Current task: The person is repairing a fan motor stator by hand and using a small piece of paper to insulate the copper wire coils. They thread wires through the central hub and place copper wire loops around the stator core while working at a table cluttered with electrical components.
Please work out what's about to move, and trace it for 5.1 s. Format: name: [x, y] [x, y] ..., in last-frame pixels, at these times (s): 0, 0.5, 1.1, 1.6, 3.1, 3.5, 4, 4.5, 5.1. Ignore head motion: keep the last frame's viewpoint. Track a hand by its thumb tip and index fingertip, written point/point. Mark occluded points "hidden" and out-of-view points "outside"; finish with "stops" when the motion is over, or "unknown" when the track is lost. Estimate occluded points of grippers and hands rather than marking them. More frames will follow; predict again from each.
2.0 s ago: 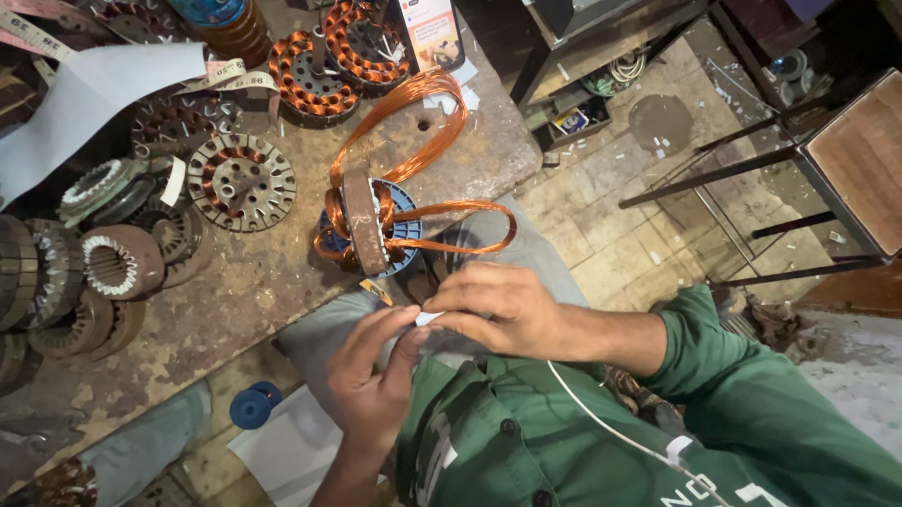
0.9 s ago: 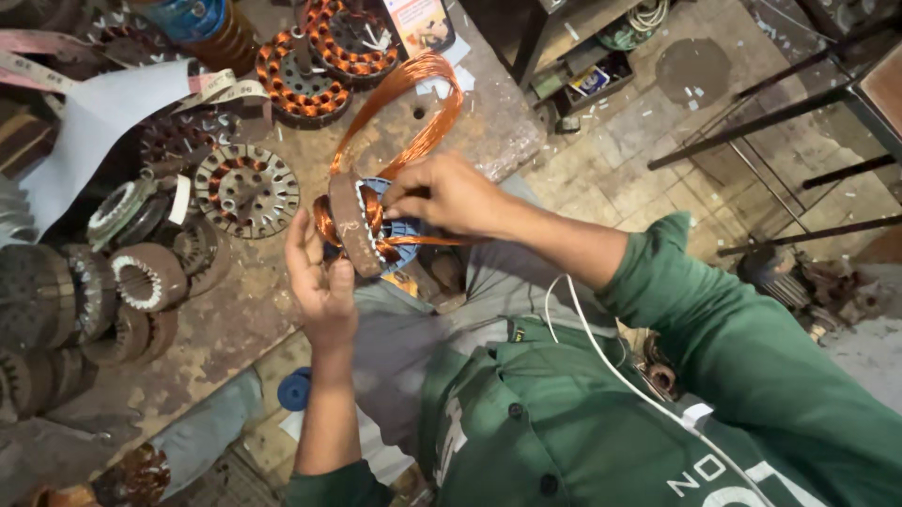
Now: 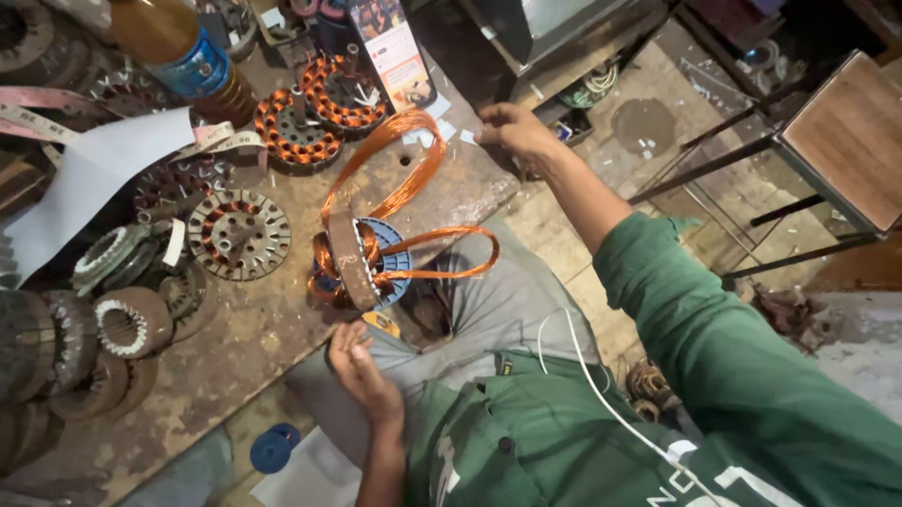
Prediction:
brown stator core with copper windings: [351, 262] [351, 262] [351, 262] [351, 262] [327, 270] [329, 259] [323, 255] [318, 253] [321, 261]
small copper wire coil: [454, 252] [454, 252] [454, 252] [454, 252] [454, 252] [454, 252] [429, 250] [430, 249] [386, 267]
small white insulation paper piece: [467, 137] [487, 118] [408, 314] [421, 337] hidden hidden hidden hidden hidden
left hand: [355, 349]/[343, 324] [355, 338]/[349, 322] [409, 321]/[403, 304] [412, 347]/[408, 345] [279, 300]/[266, 284] [316, 274]/[311, 258] [308, 266]/[301, 252] [309, 271]/[296, 253] [316, 271]/[318, 257]
right hand: [474, 136]/[475, 113] [496, 122]/[494, 122] [426, 323]/[408, 296] [436, 335]/[425, 320] [420, 266]/[400, 224] [436, 286]/[409, 245] [450, 235]/[414, 212] [443, 251]/[416, 202] [412, 253]/[392, 236]

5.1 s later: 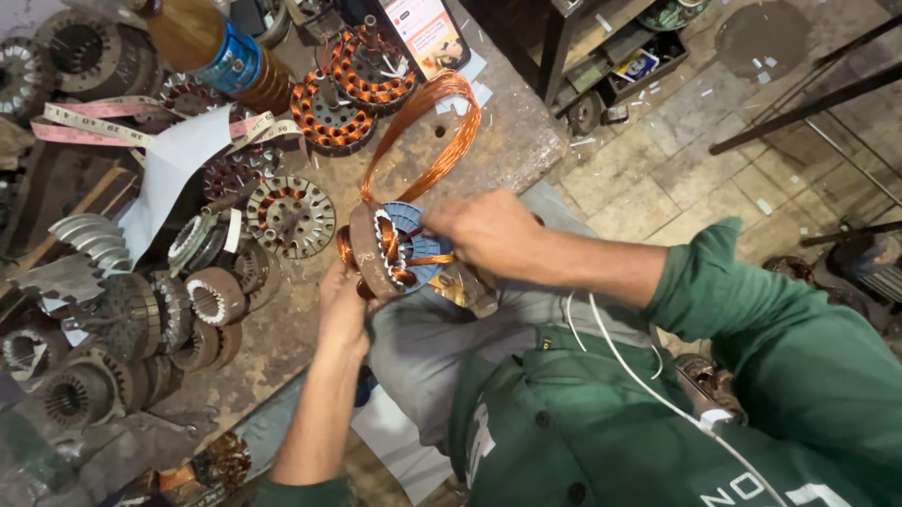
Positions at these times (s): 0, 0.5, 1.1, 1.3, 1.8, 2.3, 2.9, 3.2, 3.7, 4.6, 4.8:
small copper wire coil: [434, 253] [522, 227] [517, 237] [516, 236] [518, 237] [426, 260] [474, 273] [480, 236] [479, 244] [477, 261] [477, 261]
left hand: [370, 259]/[373, 245] [377, 264]/[352, 255] [378, 257]/[372, 237] [369, 260]/[372, 239] [359, 255]/[357, 246] [407, 284]/[380, 251] [388, 289]/[365, 256] [388, 287]/[366, 262] [515, 320]/[473, 298] [457, 353]/[475, 325] [467, 351]/[480, 326]
right hand: [455, 240]/[435, 225] [433, 252]/[409, 220] [434, 255]/[404, 220] [432, 255]/[401, 219] [436, 250]/[406, 215] [430, 244]/[415, 227] [455, 255]/[439, 210] [534, 217]/[505, 198] [534, 230]/[510, 208] [512, 387]/[480, 342] [537, 370]/[512, 347]

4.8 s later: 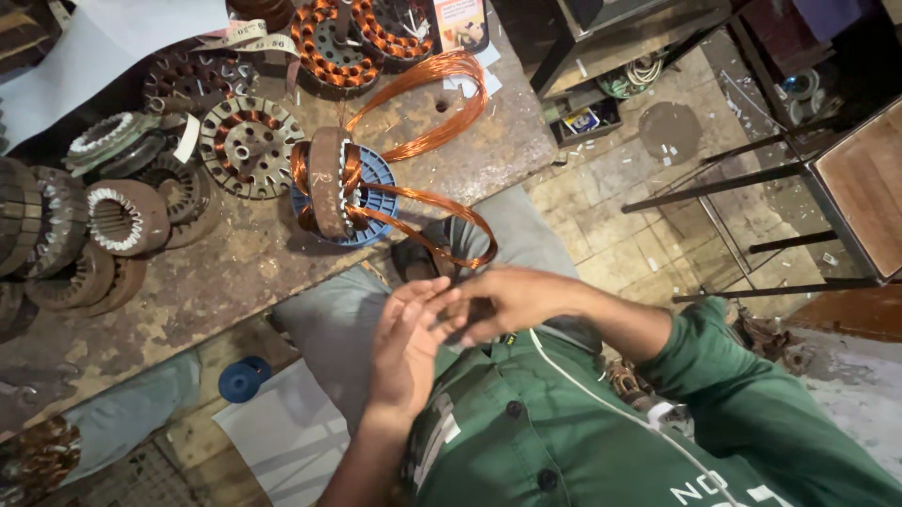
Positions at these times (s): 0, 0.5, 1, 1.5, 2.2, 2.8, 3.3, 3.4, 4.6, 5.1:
brown stator core with copper windings: [331, 183] [331, 183] [331, 183] [331, 183] [331, 183] [331, 183] [336, 177] [340, 178] [333, 185] [351, 188]
small copper wire coil: [443, 225] [443, 223] [436, 237] [433, 243] [451, 274] [433, 220] [431, 202] [434, 203] [426, 203] [435, 204]
left hand: [409, 311]/[425, 290] [434, 277]/[405, 222] [456, 273]/[448, 239] [457, 281]/[468, 277] [483, 303]/[486, 284] [380, 213]/[405, 243] [295, 163]/[300, 150] [331, 184]/[341, 165] [352, 186]/[354, 151] [320, 181]/[329, 164]
right hand: [470, 344]/[449, 318] [500, 279]/[494, 285] [490, 258]/[488, 249] [419, 180]/[412, 161] [438, 273]/[398, 257] [427, 212]/[421, 188] [426, 173]/[415, 152] [422, 171]/[410, 151] [410, 180]/[403, 162] [413, 193]/[397, 170]

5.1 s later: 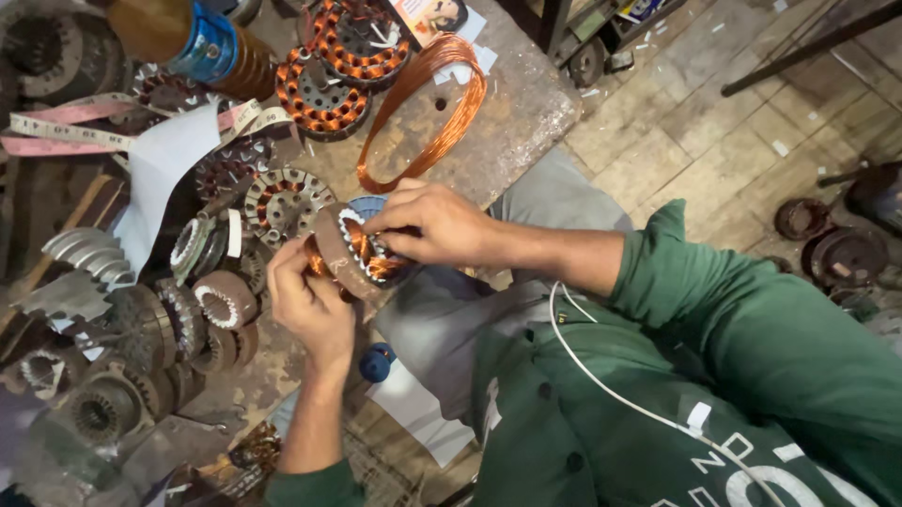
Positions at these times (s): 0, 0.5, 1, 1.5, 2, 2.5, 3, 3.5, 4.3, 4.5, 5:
left hand: [312, 266]/[311, 251] [334, 261]/[330, 237] [341, 266]/[330, 251] [339, 264]/[333, 258] [322, 262]/[315, 247] [339, 258]/[326, 235] [316, 260]/[317, 237] [330, 270]/[318, 249] [330, 255]/[322, 235] [323, 258]/[319, 231] [334, 265]/[324, 251]
right hand: [391, 241]/[368, 228] [387, 239]/[370, 226] [380, 245]/[368, 221] [376, 246]/[364, 234] [374, 243]/[365, 230] [372, 239]/[365, 225] [383, 233]/[368, 215] [380, 243]/[378, 231] [393, 241]/[379, 221] [396, 238]/[394, 229] [388, 244]/[380, 236]

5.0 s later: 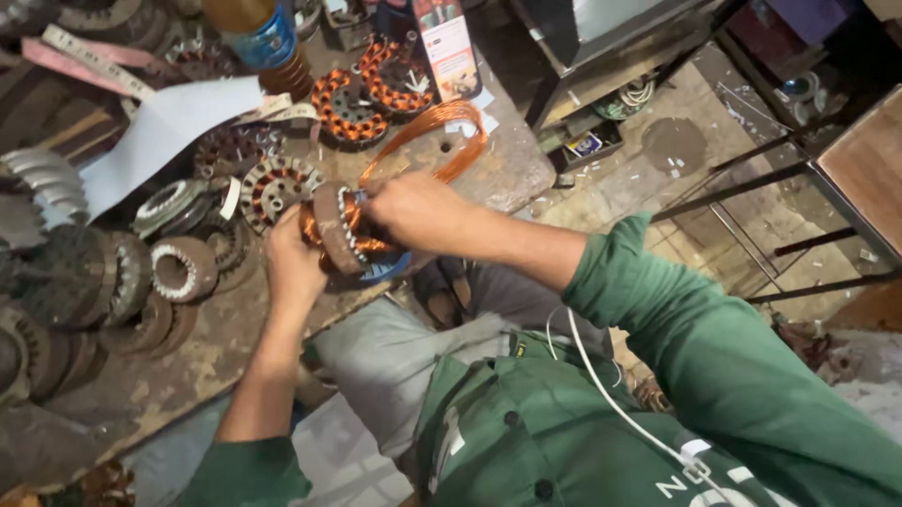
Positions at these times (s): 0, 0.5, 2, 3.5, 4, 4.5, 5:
small copper wire coil: [372, 242] [387, 236] [386, 245] [375, 265] [390, 254] [384, 257] [379, 256]
left hand: [337, 229]/[330, 213] [316, 231]/[316, 221] [325, 220]/[320, 207] [323, 229]/[320, 220] [325, 233]/[320, 217] [335, 235]/[337, 213] [336, 233]/[327, 210]
right hand: [393, 224]/[386, 215] [387, 221]/[384, 204] [395, 212]/[388, 200] [394, 255]/[394, 232] [389, 236]/[384, 204] [391, 230]/[382, 206] [394, 232]/[394, 207]

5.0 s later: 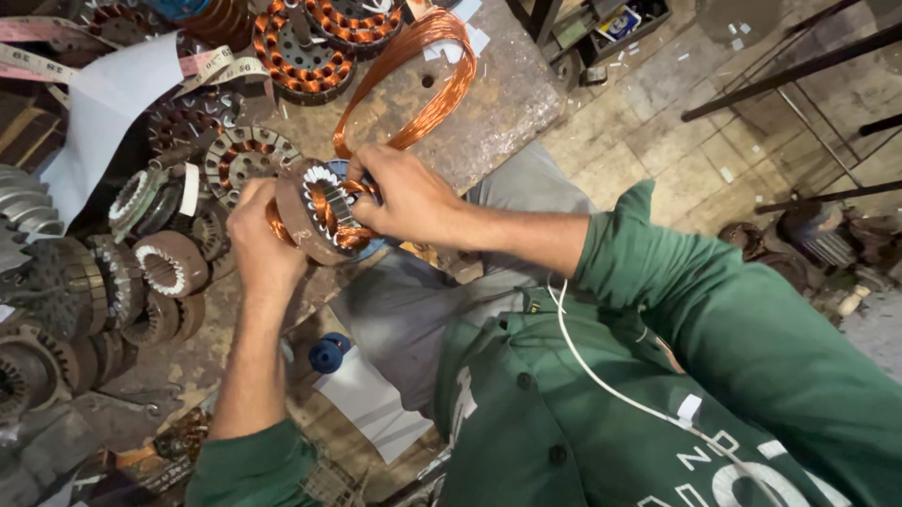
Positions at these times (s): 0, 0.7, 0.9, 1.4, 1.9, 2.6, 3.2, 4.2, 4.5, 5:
small copper wire coil: [355, 230] [359, 233] [357, 234] [361, 229] [351, 225] [360, 206] [368, 201] [351, 243] [354, 242] [356, 236]
left hand: [307, 211]/[293, 187] [327, 219]/[296, 197] [316, 224]/[302, 203] [321, 231]/[305, 206] [327, 252]/[311, 235] [305, 244]/[316, 244] [322, 229]/[331, 218] [310, 250]/[308, 225] [316, 252]/[317, 226] [334, 257]/[321, 227]
right hand: [363, 203]/[360, 175] [361, 206]/[338, 181] [358, 208]/[336, 185] [354, 212]/[340, 167] [378, 273]/[346, 194] [392, 199]/[357, 172] [396, 208]/[371, 207] [371, 224]/[371, 223] [375, 229]/[366, 223] [380, 228]/[367, 215]

